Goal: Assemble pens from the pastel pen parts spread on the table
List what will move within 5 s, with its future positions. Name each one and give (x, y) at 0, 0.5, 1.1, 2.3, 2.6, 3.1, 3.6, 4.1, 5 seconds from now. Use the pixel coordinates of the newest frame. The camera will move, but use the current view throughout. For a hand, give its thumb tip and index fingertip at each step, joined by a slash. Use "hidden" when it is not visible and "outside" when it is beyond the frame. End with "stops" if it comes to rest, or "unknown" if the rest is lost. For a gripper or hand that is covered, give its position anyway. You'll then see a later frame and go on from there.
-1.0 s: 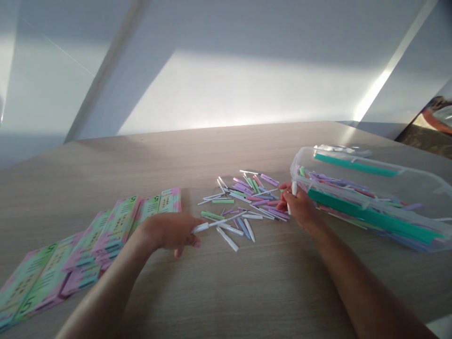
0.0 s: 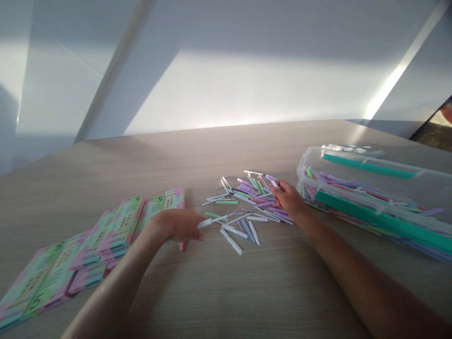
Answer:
white pen upper barrel: (205, 223) (207, 226) (209, 229) (211, 231) (211, 232) (210, 231) stops
white tapered pen barrel: (275, 184) (249, 193) (256, 189) hidden hidden hidden hidden hidden hidden
thin white pen refill: (223, 218) (226, 221) (227, 224) (228, 225) (228, 226) (227, 225) stops
clear plastic box with teal latches: (378, 200) (378, 200) (378, 200) (378, 200) (378, 200) (378, 200) (390, 200) (406, 199) (408, 200)
left hand: (199, 239)/(203, 238) (203, 242)/(206, 243) (203, 245)/(206, 247) (204, 247)/(208, 248) (204, 247)/(207, 249) (204, 246)/(206, 248) (203, 245)/(205, 246) stops
right hand: (273, 187)/(272, 190) (253, 197)/(251, 198) (256, 193)/(256, 191) (265, 202)/(261, 199) (262, 204)/(257, 203) (266, 197)/(264, 192) (292, 182)/(288, 182) (302, 178)/(298, 179) (294, 196)/(300, 202)

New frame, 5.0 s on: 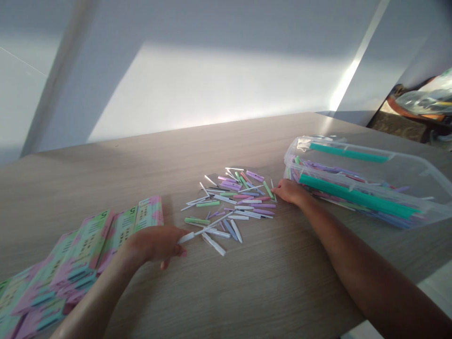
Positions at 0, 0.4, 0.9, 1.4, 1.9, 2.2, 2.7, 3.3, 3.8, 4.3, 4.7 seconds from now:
clear plastic box with teal latches: (363, 182) (361, 182) (353, 182) stops
right hand: (272, 190)/(279, 195) (273, 192)/(278, 196) (265, 182)/(267, 180) (262, 185)/(263, 188) (257, 189)/(257, 187) (244, 210)/(246, 209) (246, 208)/(247, 207) (247, 213)/(250, 212) (245, 210)/(246, 207) (222, 235)/(218, 227) (220, 232)/(218, 233)

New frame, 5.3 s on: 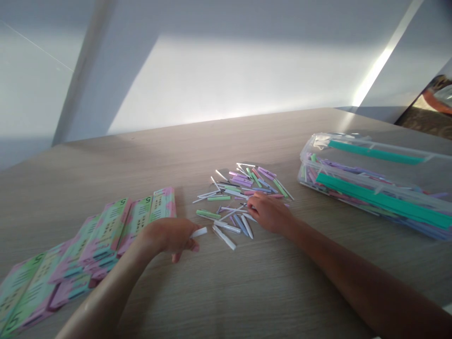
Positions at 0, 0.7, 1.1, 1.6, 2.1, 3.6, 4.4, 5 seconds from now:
white pen upper barrel: (200, 232) (201, 233) (200, 233) (200, 232) (199, 232) (200, 242) (199, 246) (189, 241)
white pen refill with dark tip: hidden hidden hidden (267, 178) (237, 207) (216, 236) (216, 243) (211, 234)
left hand: (191, 248)/(194, 251) (193, 250)/(195, 253) (193, 251)/(195, 253) (194, 250)/(195, 252) (193, 251)/(195, 253) (193, 264)/(208, 253) (191, 269)/(208, 251) (187, 260)/(206, 240)
right hand: (252, 207)/(253, 210) (261, 208)/(262, 208) (263, 204)/(261, 204) (267, 189)/(266, 186) (239, 205)/(241, 204) (213, 243)/(214, 243) (212, 250)/(212, 250) (217, 251)/(211, 244)

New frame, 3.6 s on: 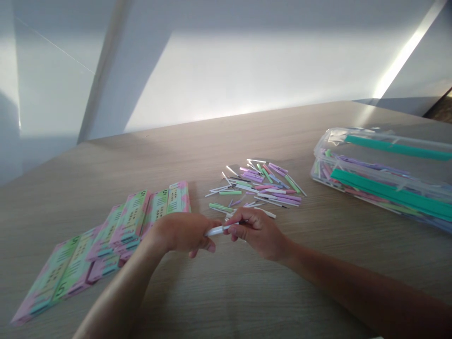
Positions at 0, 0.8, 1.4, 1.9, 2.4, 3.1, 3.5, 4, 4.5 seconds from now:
white pen upper barrel: (215, 231) (214, 234) (206, 229) (200, 222) (198, 220) (199, 223) (200, 224) (200, 222) (198, 208)
white pen refill with dark tip: (230, 225) (231, 231) (225, 224) (218, 215) (216, 215) (217, 217) (218, 218) (218, 216) (214, 199)
small metal spring: hidden hidden hidden hidden hidden hidden hidden (242, 197) (217, 263)
left hand: (210, 250)/(222, 241) (208, 253)/(223, 239) (205, 245)/(221, 229) (200, 236)/(212, 219) (195, 235)/(212, 217) (194, 239)/(208, 227) (195, 242)/(211, 230) (197, 241)/(211, 231) (197, 226)/(198, 229)
right hand: (229, 231)/(229, 232) (228, 237)/(227, 237) (231, 239)/(226, 233) (277, 187)/(278, 190) (246, 187)/(246, 189) (241, 192)/(240, 190) (243, 186)/(241, 184) (250, 182)/(246, 182) (250, 196)/(246, 199)

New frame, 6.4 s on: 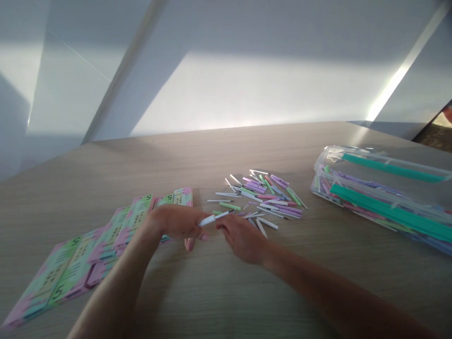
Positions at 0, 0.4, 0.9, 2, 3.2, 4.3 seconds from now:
white pen upper barrel: (207, 220) (212, 225) stops
white pen refill with dark tip: (223, 215) (228, 219) (227, 219) (228, 221) stops
small metal spring: hidden (244, 209) (239, 215) (239, 218) (240, 221) hidden
left hand: (206, 240)/(208, 243) (207, 243)/(217, 240) (205, 243)/(214, 241) (206, 243)/(217, 239) (204, 245)/(222, 238) (206, 245)/(218, 239)

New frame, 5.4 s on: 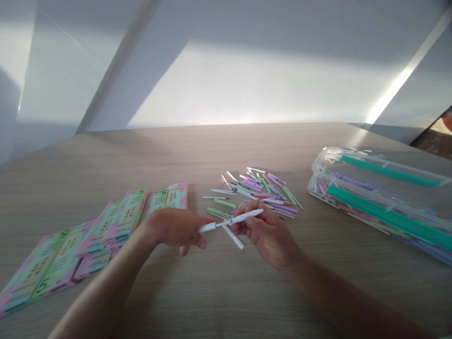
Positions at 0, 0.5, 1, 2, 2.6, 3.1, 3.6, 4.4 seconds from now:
white pen upper barrel: (207, 227) (210, 230) (211, 233) (212, 234) (212, 235) (213, 234) (211, 234) (207, 231)
white tapered pen barrel: (248, 215) (234, 224) (233, 227) (234, 230) (234, 231) (237, 230) (247, 223) (256, 218)
left hand: (200, 247)/(214, 240) (201, 252)/(218, 240) (202, 254)/(217, 242) (202, 255)/(214, 247) (204, 256)/(218, 245) (208, 254)/(222, 242) (204, 251)/(217, 245) (198, 246)/(214, 241)
right hand: (248, 219)/(249, 217) (230, 232)/(234, 226) (227, 234)/(232, 233) (237, 235)/(237, 231) (246, 224)/(241, 212) (241, 237)/(239, 229) (259, 216)/(254, 235) (265, 211)/(255, 220)

